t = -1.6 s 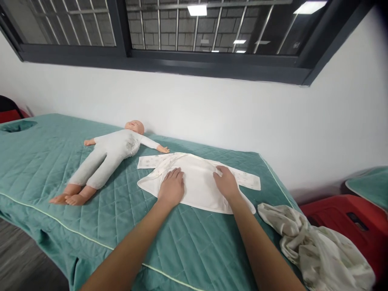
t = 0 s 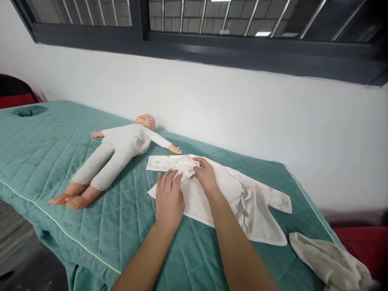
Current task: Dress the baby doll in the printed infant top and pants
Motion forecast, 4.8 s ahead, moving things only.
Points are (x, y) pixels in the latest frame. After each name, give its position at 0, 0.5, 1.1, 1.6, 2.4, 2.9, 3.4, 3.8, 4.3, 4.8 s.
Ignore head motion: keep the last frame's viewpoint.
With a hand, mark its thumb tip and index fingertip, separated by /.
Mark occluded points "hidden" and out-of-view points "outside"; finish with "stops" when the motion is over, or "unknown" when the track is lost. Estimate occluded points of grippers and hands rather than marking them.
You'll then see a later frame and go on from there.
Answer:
printed white infant top: (217, 192) (219, 196) (218, 196) (215, 194) (216, 193) (215, 191) (209, 191) stops
left hand: (175, 189)/(183, 177) (179, 194)/(185, 190) (180, 210)/(195, 201) (163, 188)/(160, 178) (170, 193)/(177, 187) (171, 194)/(179, 188) (177, 197)/(187, 194) (203, 178)/(201, 170) (197, 163)/(193, 157) (197, 170)/(192, 164)
right hand: (195, 168)/(193, 159) (205, 170)/(202, 160) (206, 169)/(207, 164) (199, 166)/(195, 165) (189, 173)/(184, 164) (182, 175)/(178, 166) (221, 176)/(223, 172) (224, 177)/(235, 169) (228, 177)/(237, 169) (223, 180)/(227, 176)

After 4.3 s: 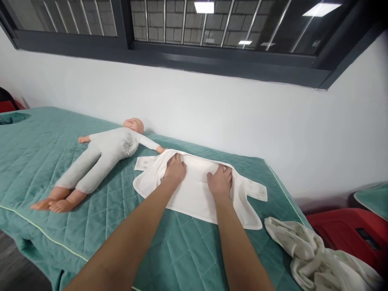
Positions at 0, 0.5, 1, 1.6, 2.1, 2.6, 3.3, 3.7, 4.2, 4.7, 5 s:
baby doll: (110, 146) (110, 146) (110, 146) (115, 141) (182, 157) (203, 177) (205, 184) (212, 187) (212, 191) (209, 188) (212, 184)
printed white infant top: (196, 184) (197, 185) (201, 186) (201, 186) (201, 186) (201, 186) (183, 188) (183, 189) (181, 188) (180, 185) (180, 184)
left hand: (183, 161)/(180, 156) (183, 168)/(179, 163) (134, 153)/(142, 152) (98, 135)/(105, 145) (166, 146)/(174, 150) unknown
right hand: (212, 172)/(220, 165) (207, 175)/(211, 171) (162, 151)/(163, 144) (124, 121)/(132, 125) (191, 125)/(206, 124) (211, 150)/(220, 147) (170, 164)/(171, 157) (172, 163)/(174, 157) (174, 164)/(180, 160) (185, 155)/(188, 151) (238, 171)/(242, 168)

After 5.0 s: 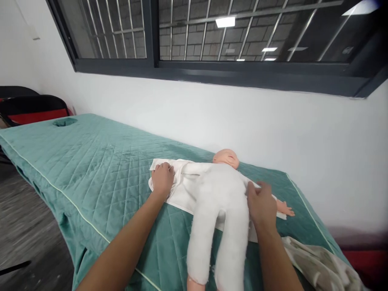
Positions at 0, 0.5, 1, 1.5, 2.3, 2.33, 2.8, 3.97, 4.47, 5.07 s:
baby doll: (222, 192) (218, 190) (202, 188) (203, 191) (200, 187) (200, 187) (197, 188) (193, 189) (194, 189) (198, 188)
printed white infant top: (191, 190) (192, 190) (210, 188) (208, 184) (207, 185) (207, 185) hidden (208, 190) (207, 187) (205, 183)
left hand: (172, 167)/(171, 169) (191, 156)/(189, 162) (207, 160)/(206, 162) (207, 188)/(205, 192) (238, 182)/(240, 177) (241, 184)/(243, 180) (245, 184)/(250, 182) (243, 194)/(240, 192) (238, 196)/(242, 195) (226, 160)/(221, 164)
right hand: (251, 182)/(257, 180) (241, 180)/(246, 177) (220, 176)/(226, 170) (224, 181)/(225, 178) (222, 186)/(216, 182) (222, 188)/(216, 182) unknown

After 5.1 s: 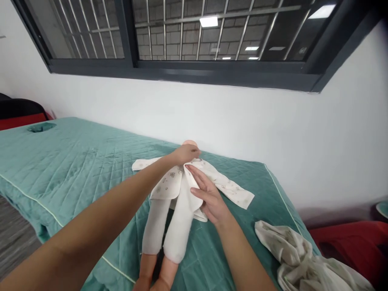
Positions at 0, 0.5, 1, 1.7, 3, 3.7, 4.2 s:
baby doll: (179, 182) (179, 182) (179, 182) (179, 182) (192, 177) (191, 178) (193, 180)
printed white infant top: (185, 178) (181, 174) (183, 181) (179, 177) (191, 170) (191, 172) (193, 173)
left hand: (203, 154)/(200, 159) (192, 158)/(201, 154) (181, 152)/(185, 150) (154, 200)/(158, 187) unknown
right hand: (191, 188)/(190, 167) (176, 193)/(172, 178) (203, 175)/(200, 170) (195, 203)/(200, 185) (210, 167)/(202, 162) (218, 171)/(214, 169) (241, 178)/(241, 174)

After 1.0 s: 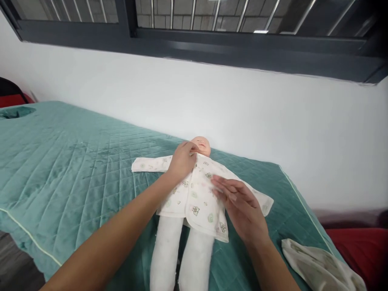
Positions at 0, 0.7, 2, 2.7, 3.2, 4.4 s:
baby doll: (193, 194) (193, 194) (204, 183) (203, 184) (204, 186) (202, 183)
printed white infant top: (196, 192) (192, 187) (204, 175) (204, 178) (206, 178) (204, 183)
left hand: (192, 153)/(198, 150) (160, 214)/(165, 198) unknown
right hand: (230, 192)/(226, 184) (215, 224)/(220, 199) (229, 174)/(218, 166) (238, 178)/(233, 176) (263, 186)/(264, 182) (227, 225)/(230, 213)

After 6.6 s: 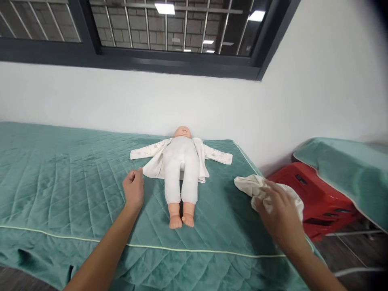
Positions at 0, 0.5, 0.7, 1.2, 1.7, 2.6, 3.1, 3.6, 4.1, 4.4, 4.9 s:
printed white infant pants: (270, 194) (269, 192) (260, 207) (195, 186) (174, 185) (183, 210) (177, 216) (171, 218) (177, 219) (181, 229) (177, 229)
left hand: (141, 169)/(139, 181) (145, 178)/(136, 194) (175, 192)/(174, 202) (194, 202)/(182, 186) (142, 131)/(133, 135) (198, 182)/(202, 172) (178, 174)/(191, 172) (173, 189)/(183, 185) (182, 189)/(187, 187) (189, 211)/(187, 211) (197, 215)/(196, 214)
right hand: (254, 198)/(255, 188) (285, 220)/(273, 212) (259, 191)/(260, 194) (233, 133)/(215, 139) (187, 160)/(188, 148) (200, 129)/(195, 148) (184, 195)/(177, 193) (171, 215)/(165, 203) (188, 207)/(181, 202) (189, 216)/(186, 220) (197, 210)/(195, 201)

